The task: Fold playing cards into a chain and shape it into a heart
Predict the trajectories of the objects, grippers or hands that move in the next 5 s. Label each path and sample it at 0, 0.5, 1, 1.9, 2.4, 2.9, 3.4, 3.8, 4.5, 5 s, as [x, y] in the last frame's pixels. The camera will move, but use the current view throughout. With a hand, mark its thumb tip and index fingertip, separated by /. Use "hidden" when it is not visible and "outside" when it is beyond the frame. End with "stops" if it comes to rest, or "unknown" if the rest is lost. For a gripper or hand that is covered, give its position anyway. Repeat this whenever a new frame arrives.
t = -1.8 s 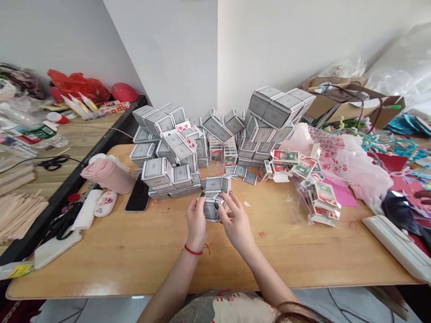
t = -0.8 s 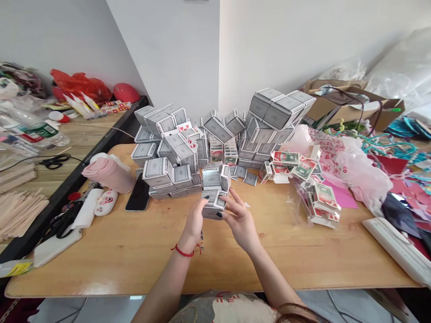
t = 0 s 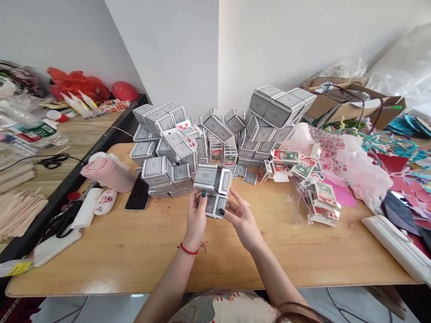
left hand: [205, 195]/[203, 190] [199, 194]/[202, 188] [205, 196]/[204, 193] [186, 195]/[197, 195] [184, 196]/[195, 195] [197, 194]/[203, 191] stops
right hand: [225, 210]/[230, 189] [224, 209]/[225, 189] [224, 210]/[221, 196] [222, 206]/[218, 194] [220, 205]/[215, 195] stops

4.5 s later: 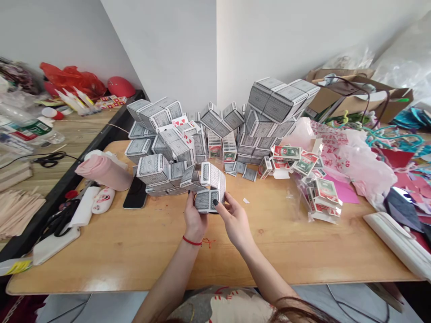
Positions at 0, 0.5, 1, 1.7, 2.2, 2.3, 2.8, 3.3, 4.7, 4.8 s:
small chain of folded gray playing cards: [205, 187] [205, 187] [208, 189] [210, 192] [210, 192] [211, 191] stops
left hand: [194, 192]/[201, 187] [194, 193]/[202, 188] [203, 199]/[204, 192] [215, 204]/[205, 191] [212, 207]/[207, 192] [213, 206]/[206, 189] [216, 205]/[204, 188] [216, 204]/[205, 189] stops
right hand: [217, 202]/[215, 193] [218, 202]/[215, 195] [222, 202]/[225, 186] [223, 209]/[227, 187] [222, 210]/[227, 186] [222, 210]/[228, 186] [223, 209]/[229, 187] [226, 206]/[228, 190] [228, 203]/[226, 193] [229, 203]/[225, 195]

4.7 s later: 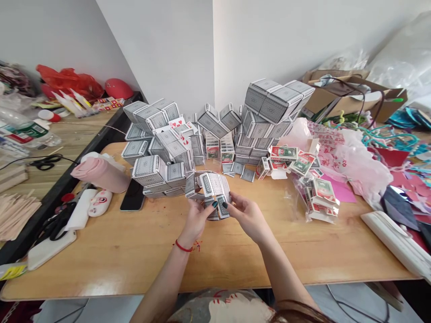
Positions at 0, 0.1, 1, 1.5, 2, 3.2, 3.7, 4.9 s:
small chain of folded gray playing cards: [211, 193] [212, 193] [210, 192] [211, 192] [212, 193] [219, 208] stops
left hand: [216, 203]/[203, 188] [216, 203]/[202, 187] [216, 203]/[204, 185] [216, 203]/[203, 185] [218, 204]/[206, 185] [218, 201]/[219, 194] [216, 199]/[218, 199] [208, 202]/[211, 204]
right hand: [226, 204]/[223, 194] [226, 204]/[222, 196] [224, 205]/[222, 195] [224, 207]/[225, 193] [223, 209]/[226, 195] [231, 211]/[236, 183] [234, 214]/[230, 193] [241, 214]/[230, 216]

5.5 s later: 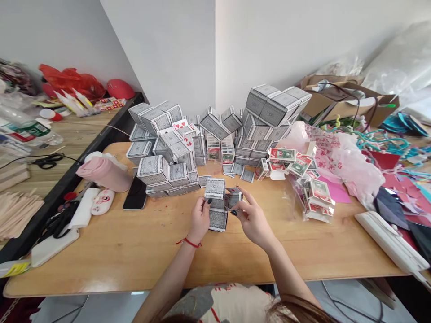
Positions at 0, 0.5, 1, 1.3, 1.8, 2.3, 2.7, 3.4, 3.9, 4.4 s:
left hand: [210, 201]/[212, 202] [210, 201]/[212, 203] [212, 203]/[215, 199] stops
right hand: [241, 213]/[231, 214] [239, 211]/[232, 214] [233, 209]/[226, 208] [239, 211]/[232, 213] [234, 209]/[227, 213] [235, 211]/[226, 213] [236, 211]/[227, 214] [233, 208]/[228, 210] [233, 208]/[226, 210] [230, 205]/[225, 209]

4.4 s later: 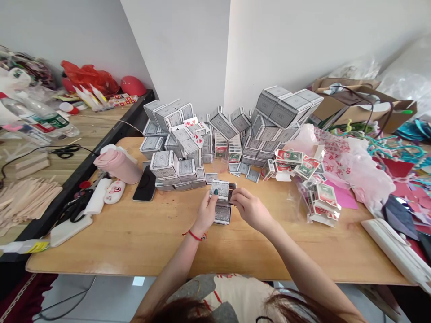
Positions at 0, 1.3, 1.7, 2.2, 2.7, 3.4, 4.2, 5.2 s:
small chain of folded gray playing cards: [222, 201] [230, 196] [217, 206] [219, 205] [219, 205] [218, 204] [218, 203] [218, 200]
left hand: [216, 194]/[220, 193] [226, 218]/[230, 205] [220, 196]/[220, 191] [221, 201]/[221, 193] [216, 199]/[219, 194] [209, 196]/[215, 195] [210, 195]/[217, 195] [209, 196]/[212, 193]
right hand: [235, 202]/[231, 206] [245, 196]/[239, 188] [231, 209]/[227, 193] [232, 202]/[228, 190] [231, 203]/[226, 191] stops

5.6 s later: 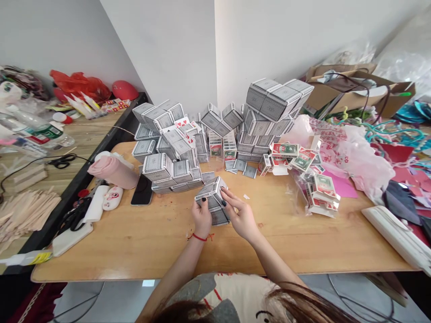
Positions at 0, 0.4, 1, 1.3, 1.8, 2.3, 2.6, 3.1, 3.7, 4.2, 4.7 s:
left hand: [204, 197]/[206, 196] [204, 196]/[208, 194] [206, 196]/[210, 193] [206, 194]/[210, 191] [218, 201]/[216, 190] [213, 209]/[213, 201] stops

